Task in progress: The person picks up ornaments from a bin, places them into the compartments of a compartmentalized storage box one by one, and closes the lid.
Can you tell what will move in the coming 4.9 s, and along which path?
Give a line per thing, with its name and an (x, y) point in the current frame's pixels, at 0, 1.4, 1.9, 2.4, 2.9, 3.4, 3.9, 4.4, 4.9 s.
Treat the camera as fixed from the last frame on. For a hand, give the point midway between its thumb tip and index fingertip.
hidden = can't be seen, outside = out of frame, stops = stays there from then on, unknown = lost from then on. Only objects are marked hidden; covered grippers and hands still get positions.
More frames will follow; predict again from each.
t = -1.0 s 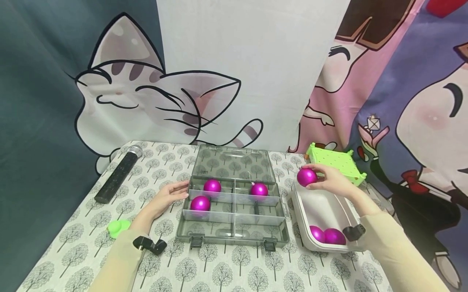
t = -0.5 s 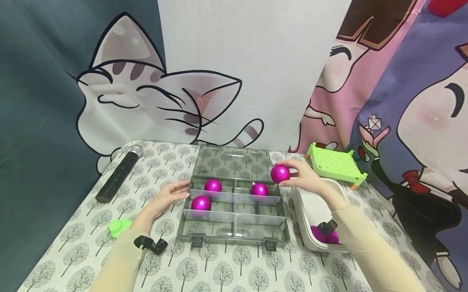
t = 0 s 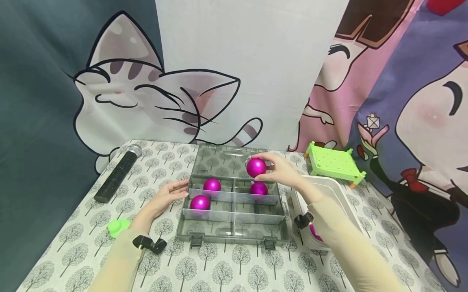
magenta ball ornament: (256, 168) (225, 195) (225, 198) (225, 200) (224, 200) (221, 205) stops
right hand: (253, 169) (221, 199) (221, 202) (221, 203) (220, 203) (220, 203) (227, 191) (258, 174) (290, 180)

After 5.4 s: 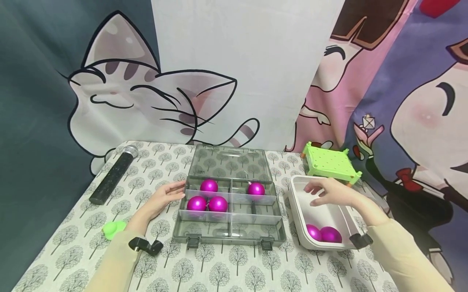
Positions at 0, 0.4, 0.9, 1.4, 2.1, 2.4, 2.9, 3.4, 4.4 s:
magenta ball ornament: (312, 233) (312, 233) (312, 233) (312, 232) (312, 232) (312, 229) (313, 214) (313, 190) (276, 168)
right hand: (308, 199) (308, 216) (309, 231) (311, 236) (314, 237) (314, 234) (315, 218) (314, 191) (275, 169)

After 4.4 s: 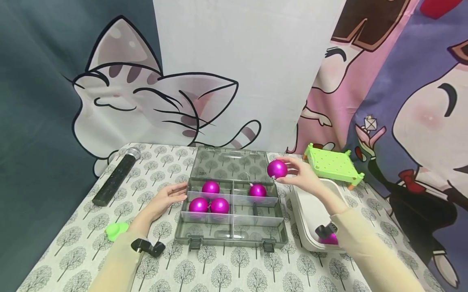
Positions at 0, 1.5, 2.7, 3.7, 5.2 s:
magenta ball ornament: (277, 170) (245, 200) (246, 204) (243, 209) (243, 209)
right hand: (277, 170) (243, 203) (244, 207) (247, 201) (309, 199)

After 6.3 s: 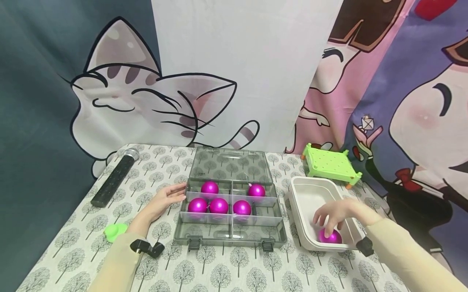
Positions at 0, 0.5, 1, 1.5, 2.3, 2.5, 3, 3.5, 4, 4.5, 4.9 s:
magenta ball ornament: (330, 237) (330, 236) (328, 228) (324, 203) (304, 171) (295, 167) (280, 176) (274, 188) (271, 199) (271, 204) (270, 204)
right hand: (323, 232) (328, 240) (326, 231) (320, 206) (301, 171) (293, 168) (277, 176) (271, 190) (268, 201) (268, 207) (268, 207)

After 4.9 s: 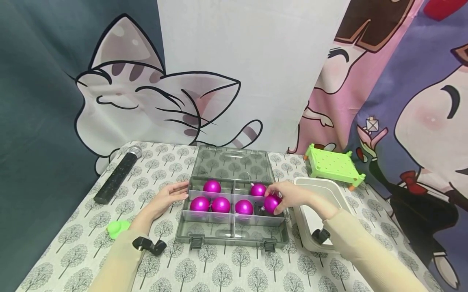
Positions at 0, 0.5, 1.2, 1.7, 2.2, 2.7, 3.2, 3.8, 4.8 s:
right hand: (271, 207) (271, 208) (276, 184) (269, 157) (270, 153) (270, 158) (271, 163) (270, 169) (272, 167)

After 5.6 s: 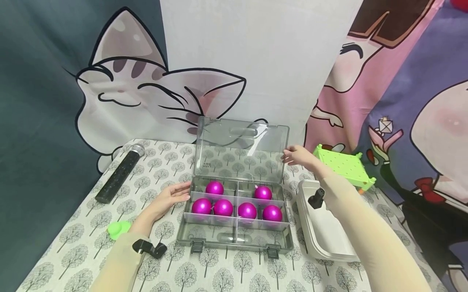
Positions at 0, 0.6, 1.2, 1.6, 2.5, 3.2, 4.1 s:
translucent gray storage box lid: (241, 151) (243, 153) (243, 157) (243, 161) (241, 173) (238, 190) (236, 207)
left hand: (188, 191) (188, 191) (187, 188) (184, 168) (184, 172) (183, 183) (182, 201)
right hand: (284, 154) (291, 157) (293, 164) (294, 168) (296, 181) (297, 196) (295, 206)

